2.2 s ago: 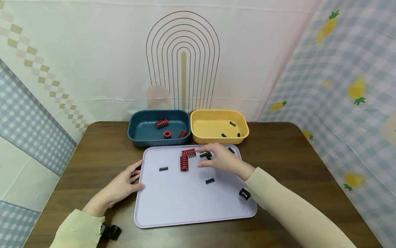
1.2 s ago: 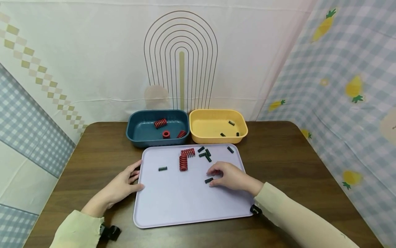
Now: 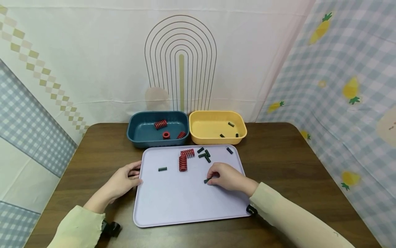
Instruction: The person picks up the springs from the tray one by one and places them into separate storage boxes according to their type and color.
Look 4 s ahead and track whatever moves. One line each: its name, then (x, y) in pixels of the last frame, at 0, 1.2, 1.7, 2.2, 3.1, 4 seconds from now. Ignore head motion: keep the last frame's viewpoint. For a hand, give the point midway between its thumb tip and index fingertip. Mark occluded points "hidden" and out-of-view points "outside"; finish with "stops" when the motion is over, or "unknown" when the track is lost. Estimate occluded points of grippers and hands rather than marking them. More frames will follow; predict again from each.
small dark green spring: (207, 180) (210, 171) (223, 138) (224, 129) (218, 132) (220, 135)
left hand: (144, 170) (143, 171) (143, 173) (143, 172) (143, 172) (150, 178)
right hand: (209, 181) (212, 172) (223, 141) (225, 132) (220, 134) (223, 136)

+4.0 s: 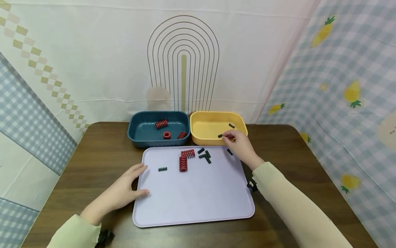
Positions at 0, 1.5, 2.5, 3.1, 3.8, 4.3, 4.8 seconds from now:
small dark green spring: (208, 161) (206, 160) (207, 163) (217, 151) (225, 130) (224, 133) (227, 137)
left hand: (150, 178) (153, 190) (155, 190) unknown
right hand: (223, 137) (210, 162) (211, 164) (221, 153) (229, 133) (228, 136) (229, 136)

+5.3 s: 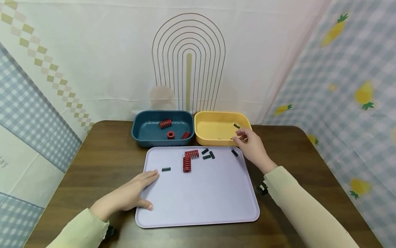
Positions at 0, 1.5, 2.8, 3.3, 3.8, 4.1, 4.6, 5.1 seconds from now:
small dark green spring: (235, 153) (231, 155) (231, 154) (232, 156) (232, 157) (230, 144) (230, 132) (204, 135)
right hand: (236, 136) (233, 157) (234, 157) (234, 158) (235, 157) (235, 146) (237, 133) (237, 134)

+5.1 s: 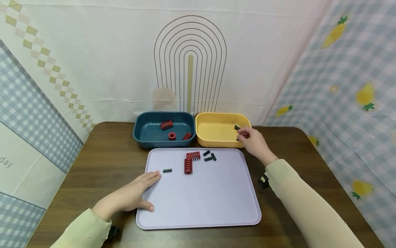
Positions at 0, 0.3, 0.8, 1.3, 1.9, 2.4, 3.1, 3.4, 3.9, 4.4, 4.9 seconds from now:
large red spring: (188, 166) (188, 166) (188, 166) (188, 166) (188, 166) (189, 166) (193, 162) (195, 152) (188, 133) stops
right hand: (239, 135) (234, 136) (209, 149) (192, 162) (188, 165) (189, 166) (195, 162) (197, 154) (189, 134) stops

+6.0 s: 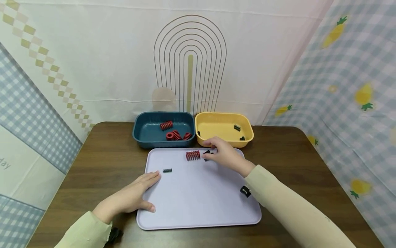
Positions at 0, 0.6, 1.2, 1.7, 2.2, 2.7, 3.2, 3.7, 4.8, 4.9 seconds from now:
small dark green spring: (214, 156) (214, 156) (216, 157) (221, 159) (228, 148) (237, 134) (238, 134) (222, 126) stops
right hand: (203, 150) (213, 156) (214, 159) (218, 159) (231, 140) (235, 133) (234, 133) (234, 133) (212, 153) (211, 155)

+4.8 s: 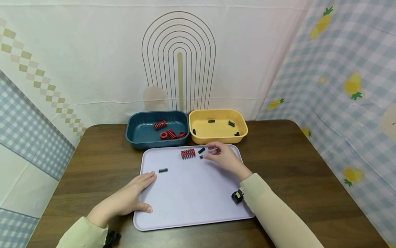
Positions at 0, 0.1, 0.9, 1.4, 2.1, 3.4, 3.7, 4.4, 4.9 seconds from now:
small dark green spring: (202, 157) (203, 156) (203, 159) (203, 160) (203, 159) (198, 124) stops
large red spring: (188, 154) (188, 154) (188, 154) (188, 154) (188, 154) (188, 154) (188, 154) (198, 190) (198, 189)
right hand: (207, 151) (206, 152) (205, 159) (204, 161) (204, 162) (226, 132) (210, 149) (201, 189) (201, 190)

